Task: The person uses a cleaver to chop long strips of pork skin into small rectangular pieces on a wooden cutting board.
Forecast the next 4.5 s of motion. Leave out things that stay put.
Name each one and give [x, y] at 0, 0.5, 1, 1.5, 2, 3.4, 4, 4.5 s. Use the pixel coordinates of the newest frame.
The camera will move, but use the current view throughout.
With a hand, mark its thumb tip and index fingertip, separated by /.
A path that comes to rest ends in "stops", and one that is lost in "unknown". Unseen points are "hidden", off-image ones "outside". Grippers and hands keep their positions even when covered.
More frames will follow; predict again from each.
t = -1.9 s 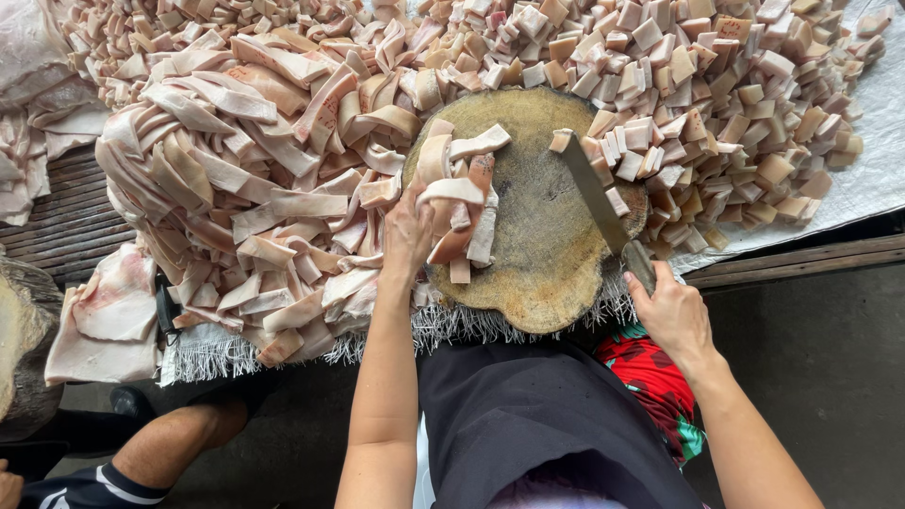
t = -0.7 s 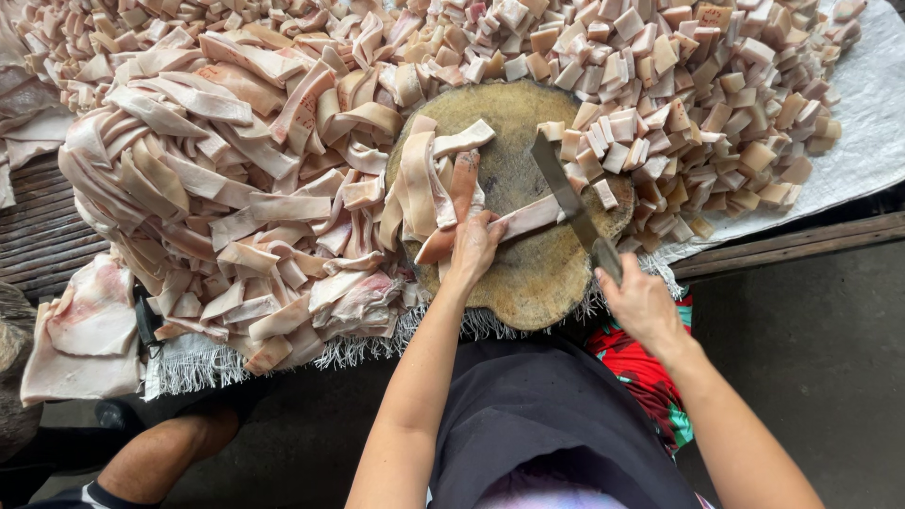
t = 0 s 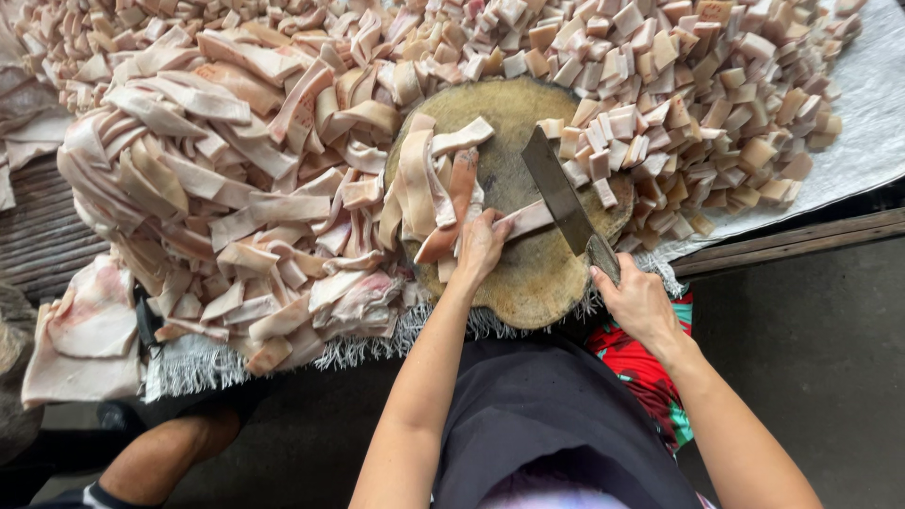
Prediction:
cleaver: [563, 198] [546, 211] [578, 143] [569, 173] [550, 211] [711, 45] [716, 90] [664, 142]
bunch of chopped pork skin pieces: hidden [587, 166] [587, 166] [587, 166] [587, 166] outside outside hidden
left hand: [508, 224]/[503, 224] [516, 222]/[508, 223] [513, 225]/[507, 222] [517, 222]/[516, 217] [516, 223]/[512, 217] [633, 33]/outside [622, 37]/[613, 41] [449, 198]/[445, 185]
right hand: [594, 271]/[612, 266] [580, 280]/[602, 274] [603, 263]/[618, 257] [600, 268]/[614, 262] [589, 285]/[601, 287] [684, 132]/[689, 143] [702, 199]/[718, 192] [665, 229]/[682, 224]

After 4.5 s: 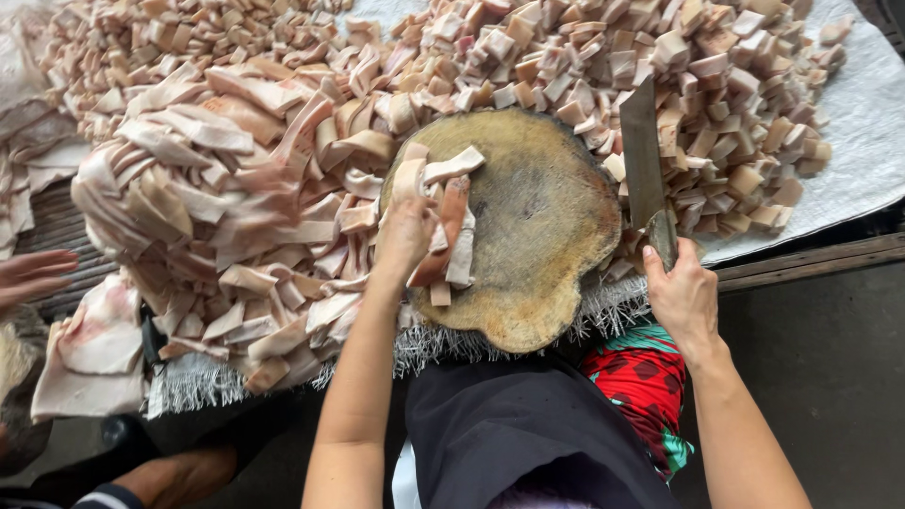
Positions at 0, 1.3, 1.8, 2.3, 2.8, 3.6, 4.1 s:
cleaver: [643, 163] [618, 211] [577, 182] [619, 131] [577, 176] [583, 124] [558, 176]
orange-brown pork skin strip: [445, 230] [295, 208] stops
long pale pork skin strip: hidden [541, 241] [534, 241] [540, 233] [527, 233] [535, 220] [532, 217]
left hand: [438, 217]/[434, 205] [499, 257]/[490, 244] [485, 256]/[483, 252] [499, 246]/[497, 244] [497, 243]/[493, 241] [512, 227]/[511, 227] [517, 225]/[517, 222]
right hand: [647, 248]/[664, 243] [624, 295]/[642, 285] [598, 281]/[617, 272] [632, 249]/[650, 239] [602, 254]/[619, 250] [600, 236]/[617, 231] [588, 257]/[603, 252]

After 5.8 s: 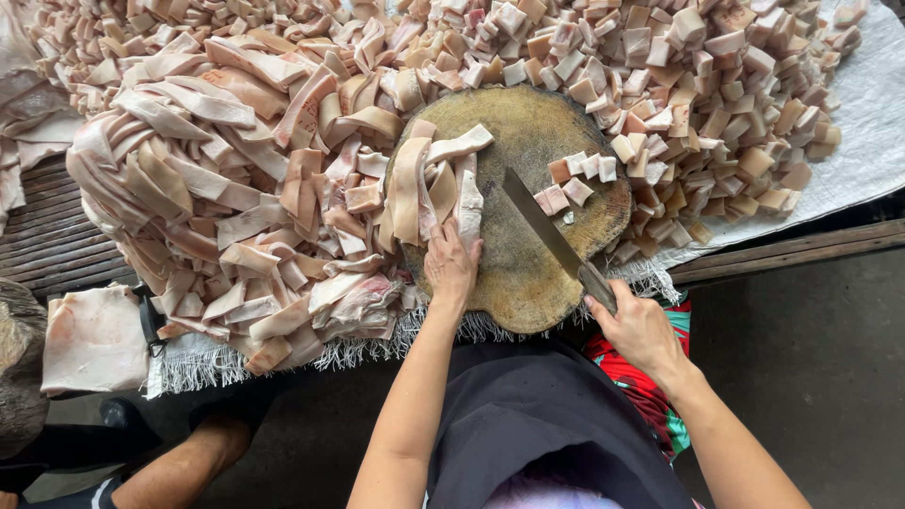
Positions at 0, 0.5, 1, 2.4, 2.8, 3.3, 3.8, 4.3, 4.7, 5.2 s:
cleaver: [546, 229] [594, 188] [594, 170] [559, 135] [540, 199] [527, 203] [553, 205] [580, 199] [594, 197] [571, 142]
white fatty pork skin strip: [468, 208] [467, 204] [542, 214] [531, 213] [529, 218] [527, 219] hidden hidden hidden hidden
pale pink pork skin strip: hidden [459, 190] [459, 190] [459, 190] [459, 190] [459, 190] [453, 193] [456, 208] [518, 190] [503, 223]
left hand: [478, 242]/[449, 221] [460, 205]/[465, 194] [509, 220]/[508, 215] [514, 219]/[511, 218] [514, 220]/[513, 217] [513, 219]/[513, 215] [475, 228]/[454, 206] [487, 221]/[483, 221] [500, 205]/[504, 202] [476, 229]/[471, 225]
right hand: [590, 296]/[604, 284] [612, 265]/[634, 263] [616, 255]/[632, 251] [590, 244]/[608, 236] [570, 270]/[589, 267] [564, 282]/[582, 276] [600, 297]/[613, 286] [611, 279]/[635, 267] [608, 278]/[628, 270] [600, 261]/[618, 247]

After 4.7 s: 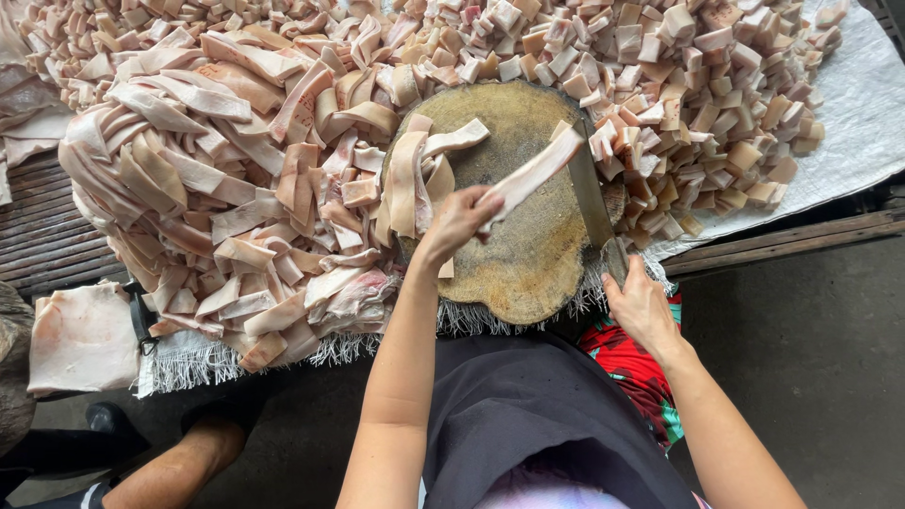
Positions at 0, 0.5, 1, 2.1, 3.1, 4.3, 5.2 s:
cleaver: [591, 195] [571, 139] [564, 182] [574, 116] [545, 191] [521, 201] [515, 198]
pale pink pork skin strip: [532, 175] [514, 219] [509, 220] [511, 224] [501, 230] [517, 224] [508, 229]
left hand: [499, 202]/[503, 200] [474, 227]/[469, 224] [474, 230]/[470, 225] [466, 235]/[466, 232] [472, 234]/[470, 233] [497, 225]/[496, 225] [496, 229]/[492, 223]
right hand: [606, 275]/[625, 267] [599, 257]/[617, 243] [590, 259]/[601, 260] [599, 248]/[614, 243] [580, 261]/[596, 264] [553, 266]/[571, 264] [557, 271]/[572, 269]

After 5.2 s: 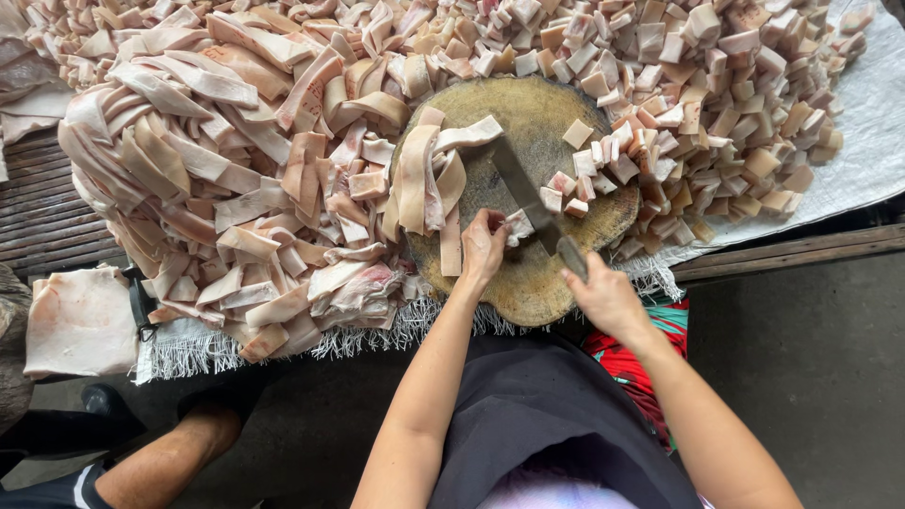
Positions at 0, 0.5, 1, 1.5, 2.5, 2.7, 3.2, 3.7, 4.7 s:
cleaver: [526, 195] [573, 178] [572, 213] [579, 203] [550, 151] [536, 208] [541, 166] [555, 160] [523, 225]
short pale pork skin strip: [468, 136] [468, 136] [470, 139] [427, 99] [515, 232] [517, 229] [521, 232] [526, 226] [512, 233]
left hand: [504, 225]/[501, 219] [500, 208]/[510, 176] [460, 155]/[447, 125] [438, 150]/[437, 133] [487, 240]/[483, 233] [485, 242]/[482, 235] [496, 239]/[494, 231] [505, 234]/[504, 226] [509, 228]/[504, 221]
right hand: [566, 270]/[581, 269] [606, 282]/[619, 273] [605, 289]/[624, 285] [606, 278]/[625, 276] [579, 273]/[593, 269] [567, 277]/[586, 276] [570, 279]/[588, 269] [583, 261]/[596, 257] [552, 287]/[572, 271]

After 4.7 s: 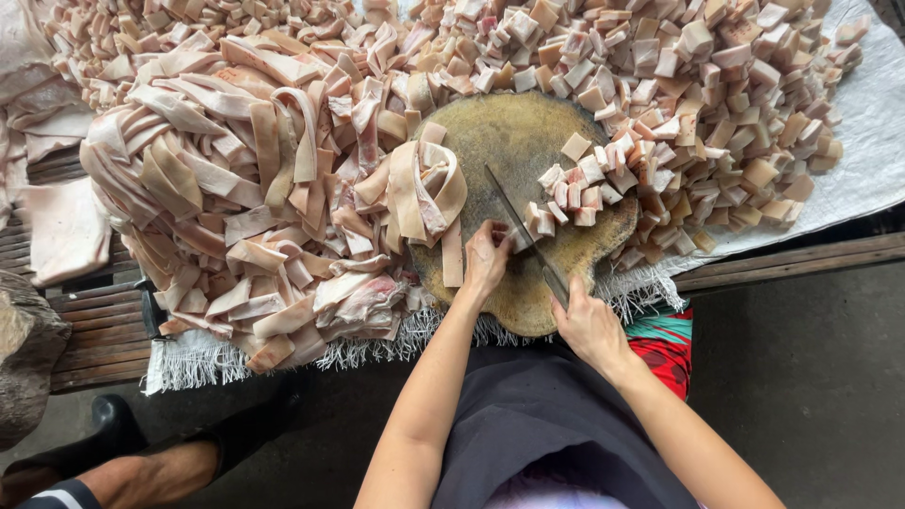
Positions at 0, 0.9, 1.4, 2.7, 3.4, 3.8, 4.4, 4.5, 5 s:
cleaver: [522, 229] [687, 164] [681, 124] [620, 185] [613, 198] [617, 198] [619, 193] [605, 193] [557, 192]
long cream pork skin strip: [451, 181] [451, 181] [451, 181] [441, 167] [469, 175] [544, 235] [515, 231] [512, 231] [516, 225]
bunch of chopped pork skin pieces: [580, 187] [645, 87] outside hidden hidden hidden hidden hidden hidden
left hand: [509, 233]/[504, 225] [637, 169]/[657, 121] [613, 57]/[655, 28] [456, 198]/[434, 171] [489, 198]/[487, 186] [481, 239]/[471, 228] [466, 242]/[461, 235] [465, 245]/[459, 241] [465, 240]/[460, 226]
right hand: [552, 290]/[571, 274] [671, 248]/[685, 249] [668, 203]/[676, 210] [634, 269]/[648, 266] [623, 280]/[642, 279] [625, 278]/[642, 281] [623, 278]/[648, 265] [617, 272]/[634, 266] [585, 259]/[603, 255]

